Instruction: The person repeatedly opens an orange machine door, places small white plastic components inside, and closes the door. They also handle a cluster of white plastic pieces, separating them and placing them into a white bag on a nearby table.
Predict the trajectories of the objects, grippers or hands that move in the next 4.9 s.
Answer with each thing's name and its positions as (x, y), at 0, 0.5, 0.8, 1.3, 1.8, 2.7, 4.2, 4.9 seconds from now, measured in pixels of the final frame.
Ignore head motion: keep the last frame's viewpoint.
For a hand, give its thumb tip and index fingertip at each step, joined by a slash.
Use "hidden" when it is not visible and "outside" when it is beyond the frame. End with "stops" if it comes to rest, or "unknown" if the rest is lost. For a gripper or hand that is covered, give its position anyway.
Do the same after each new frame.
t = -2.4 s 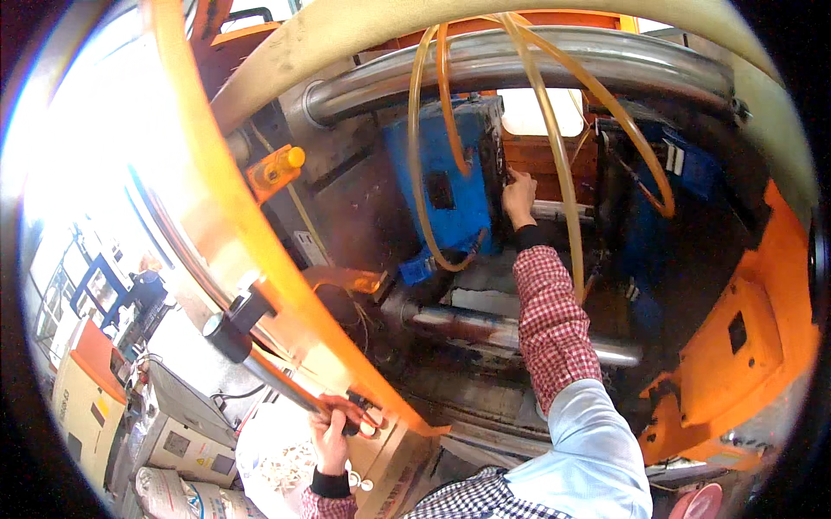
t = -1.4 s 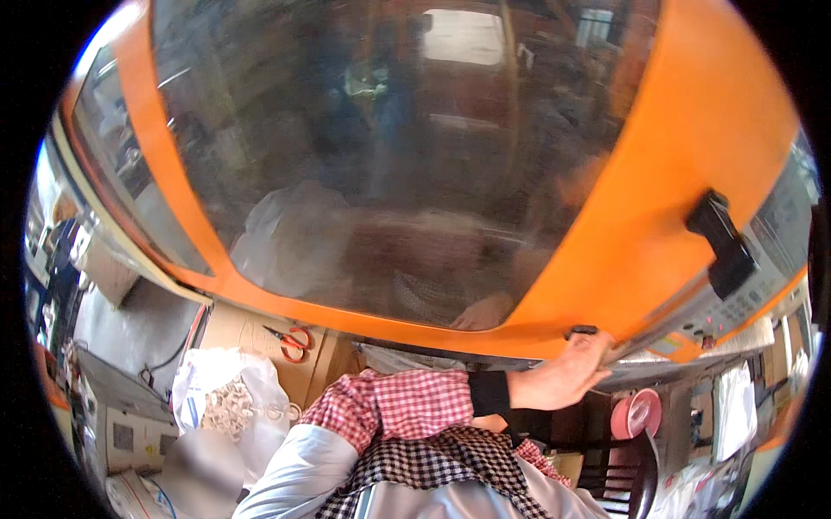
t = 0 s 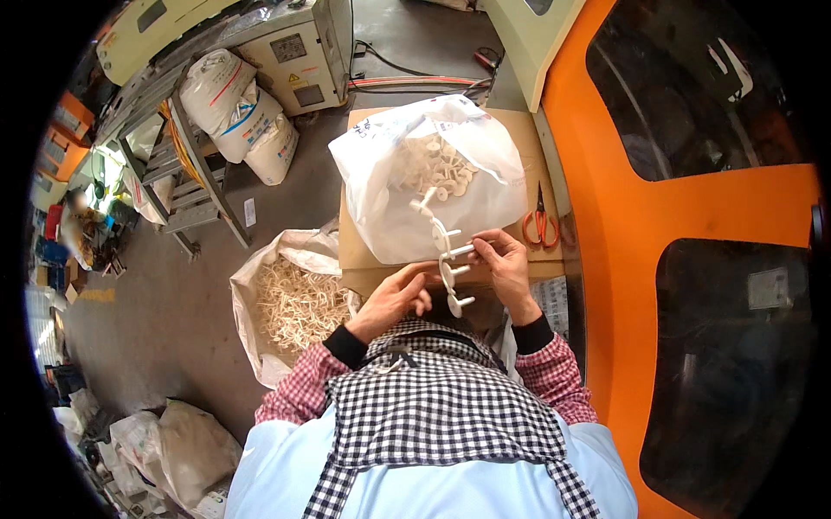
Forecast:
white plastic runner with discs: (444, 253) (443, 248) (437, 247) (437, 259) (434, 234) (425, 230) (440, 253) (447, 278)
left hand: (423, 281)/(435, 274) (440, 265)/(449, 262) (430, 261)/(438, 260) (422, 264)/(430, 253) (428, 257)/(432, 254) (408, 255)/(411, 247) (445, 279)/(443, 255) (446, 281)/(444, 271)
right hand: (477, 241)/(472, 239) (471, 294)/(460, 283) (460, 292)/(465, 266) (461, 208)/(455, 224) (442, 264)/(438, 246) (454, 191)/(453, 180) (467, 275)/(465, 260) (465, 292)/(469, 269)

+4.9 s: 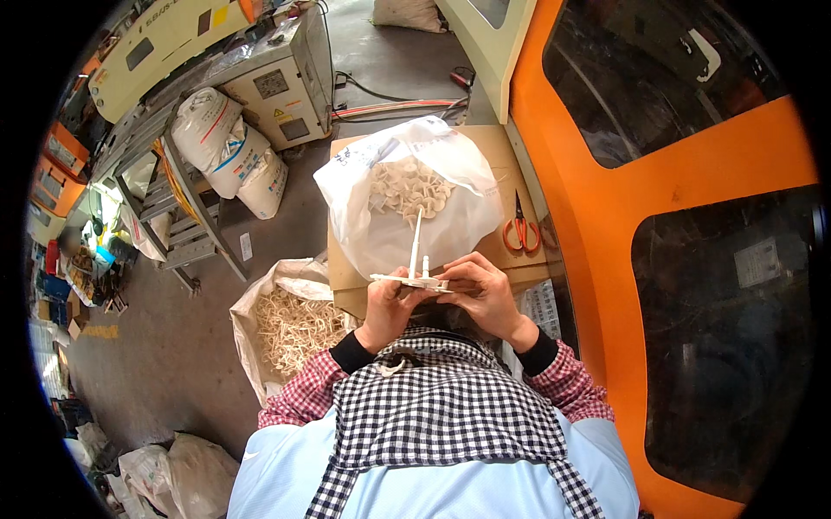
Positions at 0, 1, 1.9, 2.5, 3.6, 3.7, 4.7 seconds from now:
white plastic runner with discs: (412, 276) (409, 299) (399, 262) (368, 303) hidden hidden hidden
white plastic disc with stem: hidden (407, 283) (422, 291) (421, 280) (427, 234) (429, 240) (470, 277)
left hand: (427, 289)/(424, 280) (394, 292)/(398, 277) (401, 271)/(405, 278) (356, 305)/(357, 297) (406, 265)/(407, 239) (415, 256)/(418, 232) (469, 300)/(455, 250)
right hand: (445, 297)/(446, 274) (434, 236)/(437, 251) (429, 287)/(430, 286) (427, 271)/(422, 284) (441, 231)/(434, 244) (443, 238)/(436, 252) (483, 277)/(487, 271)

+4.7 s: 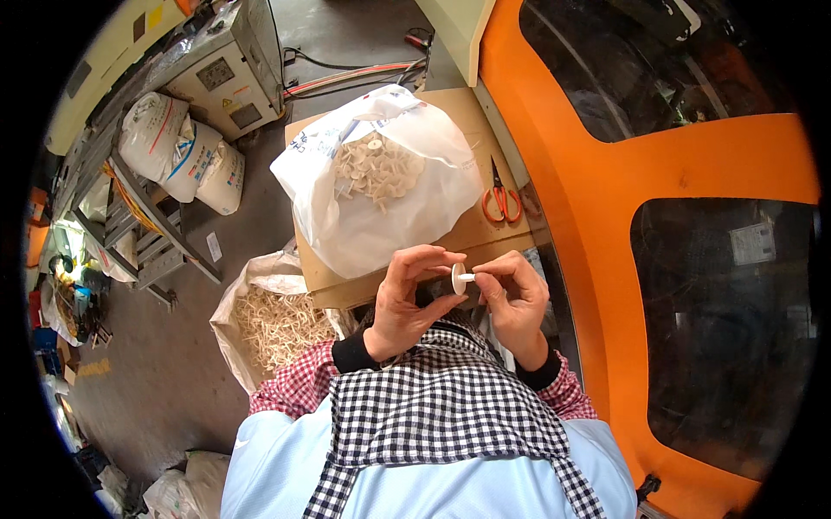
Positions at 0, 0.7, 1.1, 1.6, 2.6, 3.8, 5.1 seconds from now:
orange sliding machine door: (712, 272) (712, 272) (744, 255) (770, 217) (773, 136) stops
white plastic runner with discs: hidden hidden hidden hidden hidden (754, 221) (478, 266)
left hand: (462, 301)/(442, 250) (358, 190)/(365, 192) (483, 242)/(489, 247) (603, 380)/(639, 384) (630, 357)/(639, 358) (622, 360)/(622, 358) (476, 315)/(479, 322)
right hand: (476, 277)/(480, 270) (685, 453)/(695, 468) (654, 503)/(647, 501) (654, 438)/(671, 444) (650, 406)/(660, 401) (752, 255)/(750, 253) (524, 279)/(523, 275)

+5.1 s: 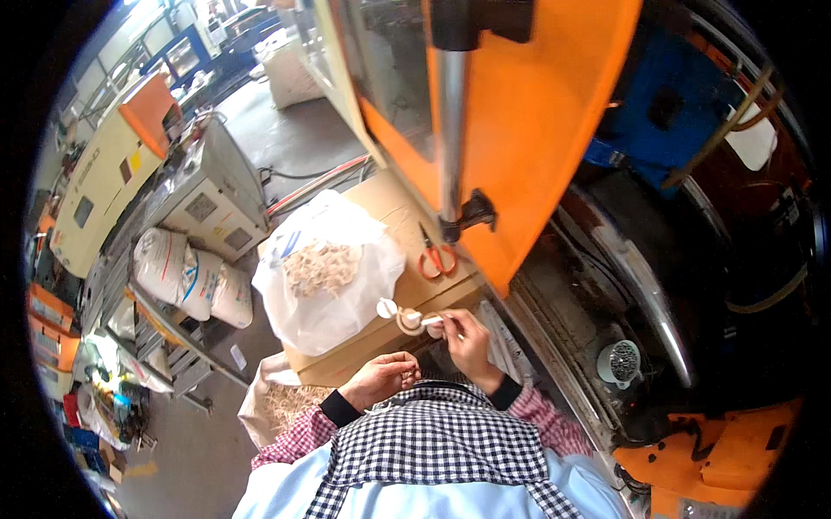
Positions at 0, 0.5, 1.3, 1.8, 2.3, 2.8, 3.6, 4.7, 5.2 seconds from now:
white plastic runner with discs: (410, 319) (365, 295) (365, 295) hidden hidden hidden hidden hidden hidden
left hand: (410, 361)/(416, 366) (415, 349)/(427, 349) (555, 300)/(560, 307) (554, 296)/(559, 299) (555, 295)/(559, 297) (583, 279)/(584, 285) (584, 279)/(588, 281) (565, 283)/(566, 292) (593, 279)/(589, 294)
right hand: (446, 318)/(446, 315) (424, 351)/(422, 342) (691, 185)/(692, 182) (684, 163)/(694, 162) (677, 171)/(693, 160) (599, 289)/(598, 285) (629, 263)/(629, 260) (692, 159)/(699, 149) (602, 298)/(604, 291)

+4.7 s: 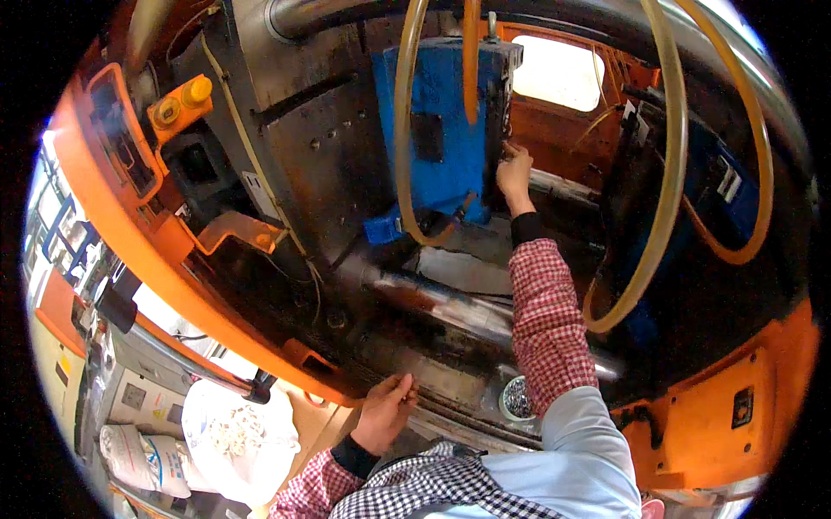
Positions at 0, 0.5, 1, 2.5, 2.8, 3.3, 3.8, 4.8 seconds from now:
orange sliding machine door: (149, 285) (149, 285) (149, 285) (149, 285) (149, 285) (149, 285) (149, 285) (130, 163)
left hand: (406, 377)/(416, 382) (430, 361)/(434, 375) (420, 384)/(434, 375) (398, 384)/(413, 389) (429, 376)/(443, 388) (407, 380)/(424, 388) (388, 388)/(406, 395) (290, 399)/(297, 391)
right hand: (504, 161)/(507, 144) (442, 378)/(442, 369) (513, 160)/(514, 159) (431, 316)/(436, 315) (438, 394)/(443, 386) (525, 137)/(527, 135) (506, 95)/(510, 96) (433, 460)/(424, 447)

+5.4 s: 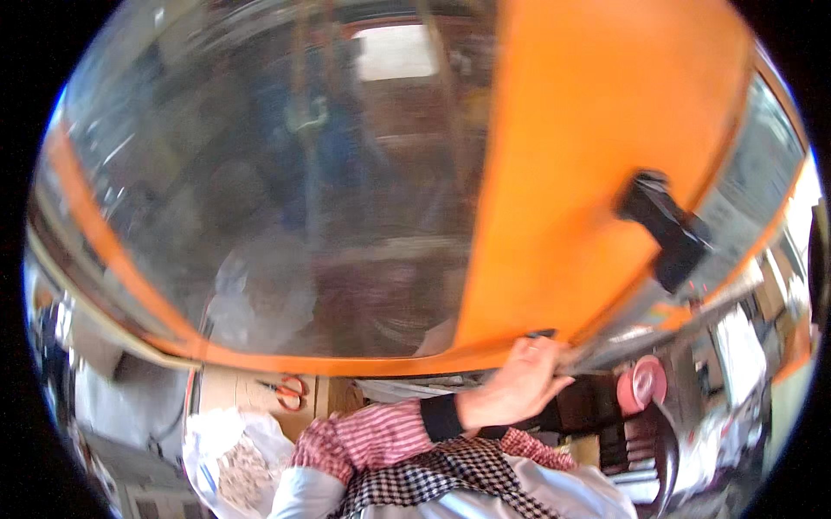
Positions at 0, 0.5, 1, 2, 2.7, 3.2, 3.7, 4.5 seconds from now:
orange sliding machine door: (351, 182) (351, 248) (260, 316) stops
white plastic runner with discs: hidden (285, 468) (285, 468) (280, 506) (324, 501) (278, 512) (282, 510) (277, 505)
left hand: (564, 379)/(562, 349) (645, 363)/(635, 341) (346, 423)/(341, 417) (277, 516)/(279, 509) (295, 517)/(283, 510) (280, 516)/(281, 511) (285, 513)/(289, 508) (288, 513)/(277, 507)
right hand: (425, 411)/(419, 403) (435, 395)/(426, 390) (328, 456)/(315, 452) (291, 502)/(283, 500) (281, 483)/(295, 490) (271, 507)/(269, 507) (288, 499)/(281, 497) (268, 509)/(257, 513)

